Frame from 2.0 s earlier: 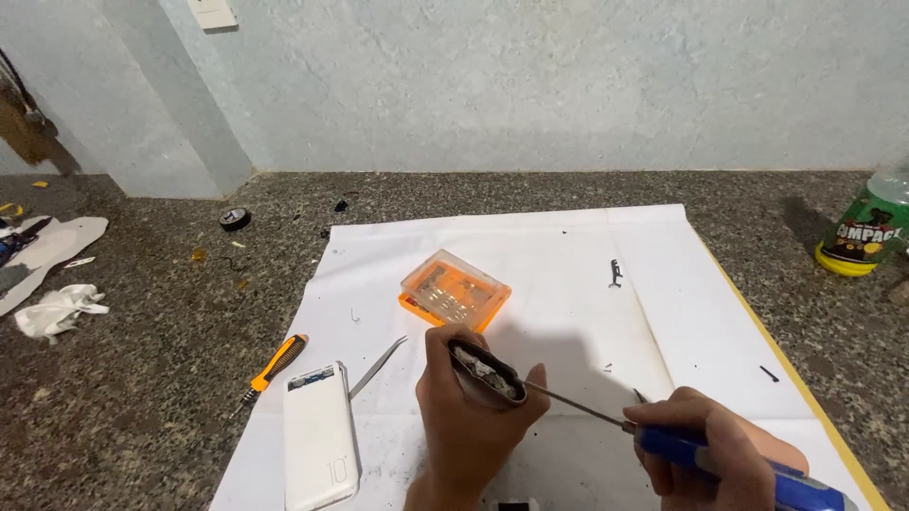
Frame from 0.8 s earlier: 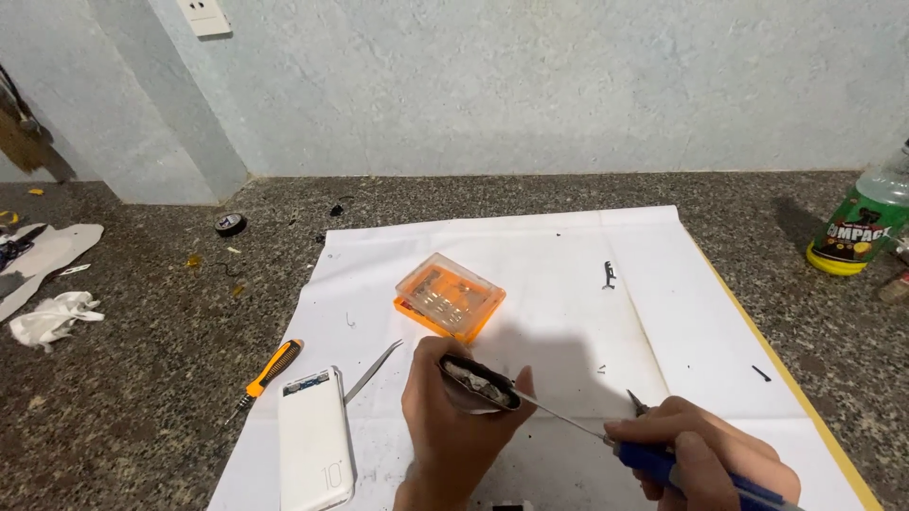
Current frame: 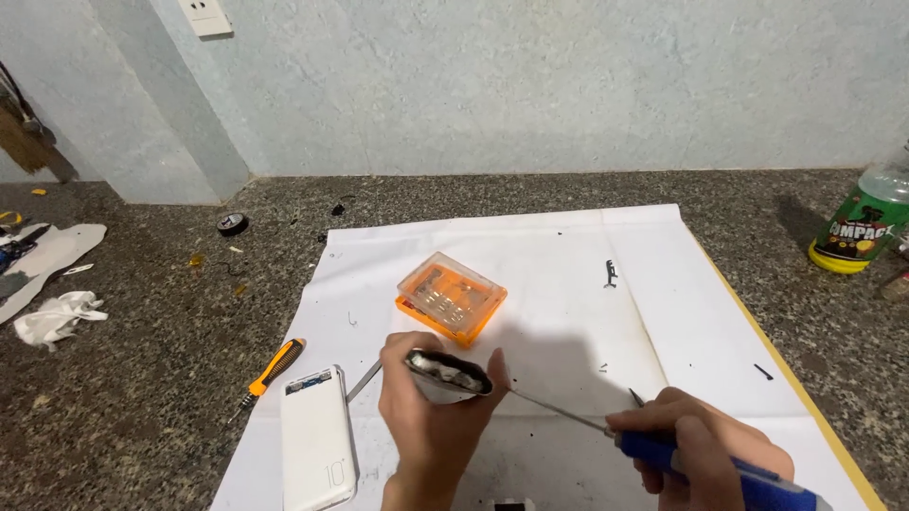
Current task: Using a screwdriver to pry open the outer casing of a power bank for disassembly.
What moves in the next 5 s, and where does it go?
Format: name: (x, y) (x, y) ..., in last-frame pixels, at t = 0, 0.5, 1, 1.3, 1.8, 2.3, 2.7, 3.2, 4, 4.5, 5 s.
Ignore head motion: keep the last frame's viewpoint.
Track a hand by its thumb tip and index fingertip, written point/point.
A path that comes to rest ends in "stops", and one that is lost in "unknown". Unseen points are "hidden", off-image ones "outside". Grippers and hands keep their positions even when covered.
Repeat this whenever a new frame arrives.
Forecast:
rose-gold metal power bank: (447, 379) (406, 399) (418, 412) (423, 411) (434, 408) (441, 402) (451, 408) (445, 405) (469, 408) (486, 415) (480, 422)
blue-handled screwdriver: (646, 447) (640, 421) (600, 439) (594, 446) (594, 445) (594, 443) (589, 443) (591, 446) (591, 453) (592, 451) (581, 478)
left hand: (498, 355)/(437, 347) (433, 383)/(395, 363) (443, 394)/(406, 367) (444, 396)/(385, 375) (453, 382)/(423, 380) (465, 384)/(427, 385) (482, 392)/(436, 357) (475, 399)/(437, 360) (491, 404)/(465, 357) (524, 403)/(483, 364) (530, 413)/(463, 382)
right hand: (687, 410)/(613, 430) (659, 398)/(614, 402) (625, 405)/(574, 420) (613, 409)/(561, 430) (614, 411)/(565, 430) (613, 408)/(565, 429) (611, 407)/(562, 431) (616, 412)/(564, 432) (637, 440)/(607, 446) (632, 429)/(605, 445) (625, 480)/(605, 488)

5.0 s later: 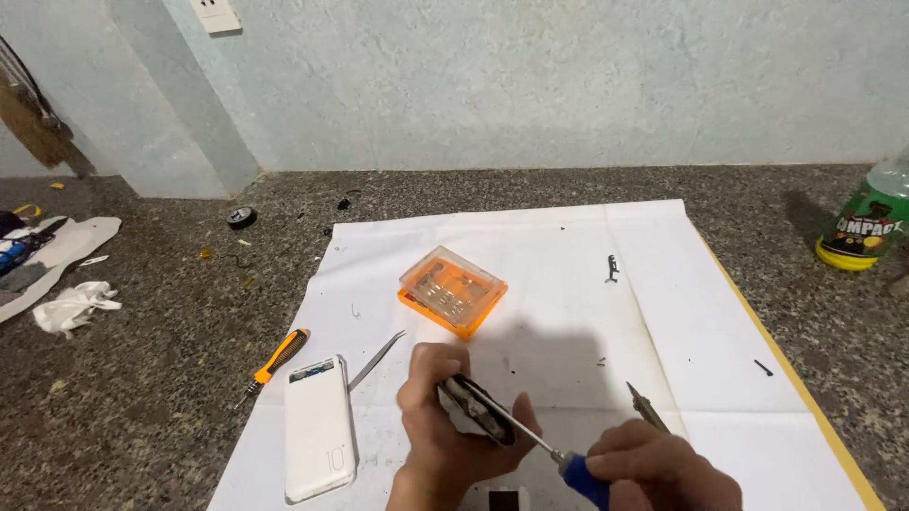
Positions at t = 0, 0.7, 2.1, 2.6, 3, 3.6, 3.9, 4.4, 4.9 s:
rose-gold metal power bank: (474, 410) (473, 398) (469, 402) (480, 401) (475, 396) (487, 401) (481, 389) (473, 376) (469, 373)
blue-handled screwdriver: (572, 467) (581, 455) (551, 474) (565, 463) (570, 464) (513, 289) (427, 290) (442, 267) (434, 271)
left hand: (523, 403)/(458, 372) (512, 385)/(462, 361) (498, 385)/(462, 376) (503, 391)/(469, 375) (498, 391)/(467, 363) (530, 412)/(489, 355) (520, 400)/(486, 367) (499, 398)/(475, 368) (501, 386)/(490, 350)
right hand: (616, 469)/(596, 478) (609, 449)/(600, 471) (561, 475)/(558, 493) (592, 464)/(578, 459) (604, 470)/(586, 459) (425, 298)/(490, 211) (379, 162)/(370, 185) (423, 139)/(450, 178) (419, 189)/(432, 241)

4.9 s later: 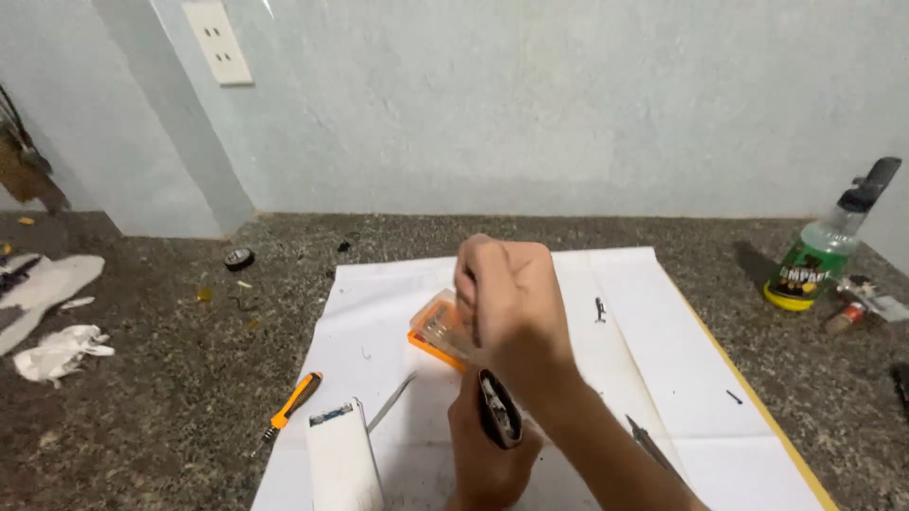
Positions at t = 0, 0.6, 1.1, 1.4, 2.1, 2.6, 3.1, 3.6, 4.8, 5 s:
rose-gold metal power bank: (497, 412) (506, 416) (503, 422) (513, 427) (510, 426) (511, 427) (506, 431) (502, 432) (465, 468) (460, 466)
blue-handled screwdriver: (491, 334) (499, 359) (505, 334) (507, 323) (508, 326) (515, 329) (504, 333) (496, 336) outside outside
left hand: (526, 423)/(516, 390) (531, 372)/(518, 377) (490, 370)/(502, 371) (508, 348)/(523, 380) (506, 360)/(522, 381) (514, 353)/(531, 385) (498, 366)/(516, 383) (506, 364)/(514, 396) (486, 453)/(457, 435) (484, 445)/(455, 432)
right hand: (474, 263)/(492, 309) (481, 263)/(503, 311) (477, 264)/(487, 312) (457, 71)/(471, 150) (376, 148)/(454, 204) (429, 242)/(469, 275) (407, 220)/(471, 278) (394, 189)/(466, 257) outside outside/(505, 505)

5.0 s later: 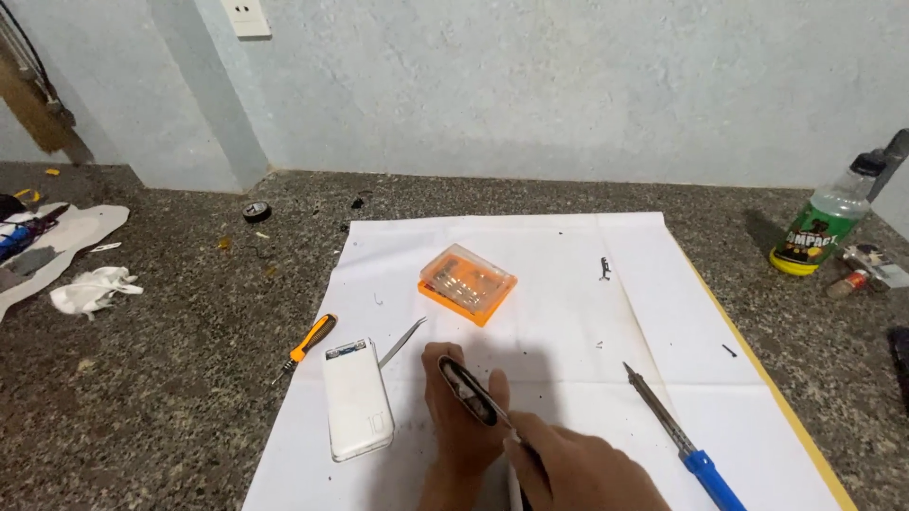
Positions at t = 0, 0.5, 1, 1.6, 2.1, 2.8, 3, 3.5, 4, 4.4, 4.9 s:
rose-gold metal power bank: (467, 393) (500, 396) (475, 378) (446, 366) (447, 366) (463, 373) (476, 390) (442, 382) (438, 347) (429, 344) (410, 334)
blue-handled screwdriver: (524, 447) (572, 433) (519, 372) (485, 371) (485, 376) (502, 398) (518, 419) (581, 406) (531, 346) (539, 336) (503, 397)
left hand: (491, 377)/(463, 363) (511, 414)/(483, 367) (499, 389)/(466, 372) (475, 379)/(445, 348) (481, 378)/(454, 367) (494, 375)/(464, 363) (481, 379)/(460, 363) (469, 372)/(455, 368) (466, 348)/(457, 345) (417, 312)/(435, 316) (343, 334)/(433, 281)
right hand: (507, 442)/(508, 429) (550, 440)/(554, 443) (535, 377)/(576, 422) (516, 406)/(509, 411) (517, 420)/(512, 419) (492, 406)/(516, 435) (515, 433)/(535, 460) (568, 415)/(548, 422) (516, 347)/(509, 355) (540, 340)/(516, 332) (490, 376)/(478, 410)

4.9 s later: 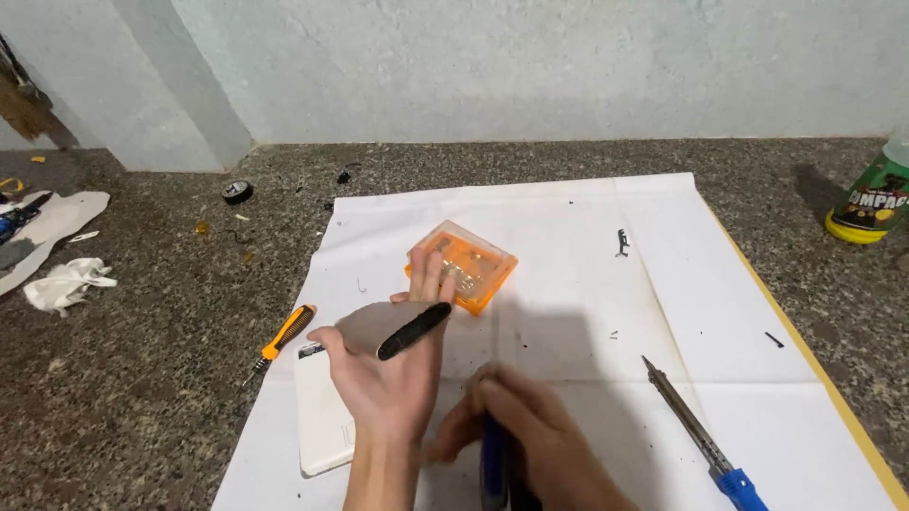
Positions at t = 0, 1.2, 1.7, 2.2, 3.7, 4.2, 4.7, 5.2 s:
rose-gold metal power bank: (389, 329) (418, 357) (396, 360) (408, 365) (445, 334) (449, 335) (447, 328) (446, 326)
blue-handled screwdriver: (493, 409) (523, 384) (513, 396) (510, 395) (561, 310) (564, 306) (558, 314) (552, 320)
left hand: (310, 331)/(415, 266) (362, 337)/(454, 269) (351, 338)/(427, 266) (353, 330)/(438, 311) (487, 338)/(447, 315) (485, 336)/(444, 315) (486, 326)/(441, 306) (484, 323)/(442, 309)
right hand: (477, 384)/(462, 424) (481, 387)/(485, 396) (466, 395)/(457, 385) (471, 402)/(462, 372) (590, 330)/(573, 321) (599, 303)/(613, 296) (607, 311)/(608, 306) (598, 314)/(603, 310)

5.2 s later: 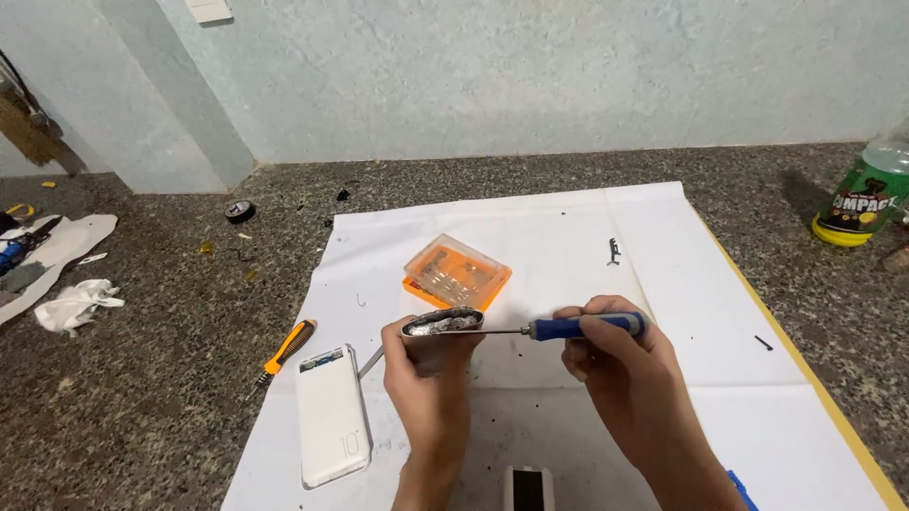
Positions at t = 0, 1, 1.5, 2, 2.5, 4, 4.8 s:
rose-gold metal power bank: (442, 338) (452, 340) (475, 346) (451, 346) (478, 364) (452, 366) (459, 371)
blue-handled screwdriver: (544, 329) (553, 322) (582, 326) (555, 328) (583, 335) (536, 397) (557, 360)
left hand: (478, 334)/(437, 320) (491, 336)/(443, 333) (510, 349)/(466, 335) (486, 347)/(460, 332) (523, 367)/(471, 345) (500, 356)/(441, 343) (503, 366)/(447, 351)
right hand: (588, 322)/(592, 318) (598, 314)/(600, 315) (633, 299)/(641, 318) (632, 307)/(611, 321) (673, 296)/(654, 322) (586, 428)/(614, 413) (638, 342)/(643, 351)

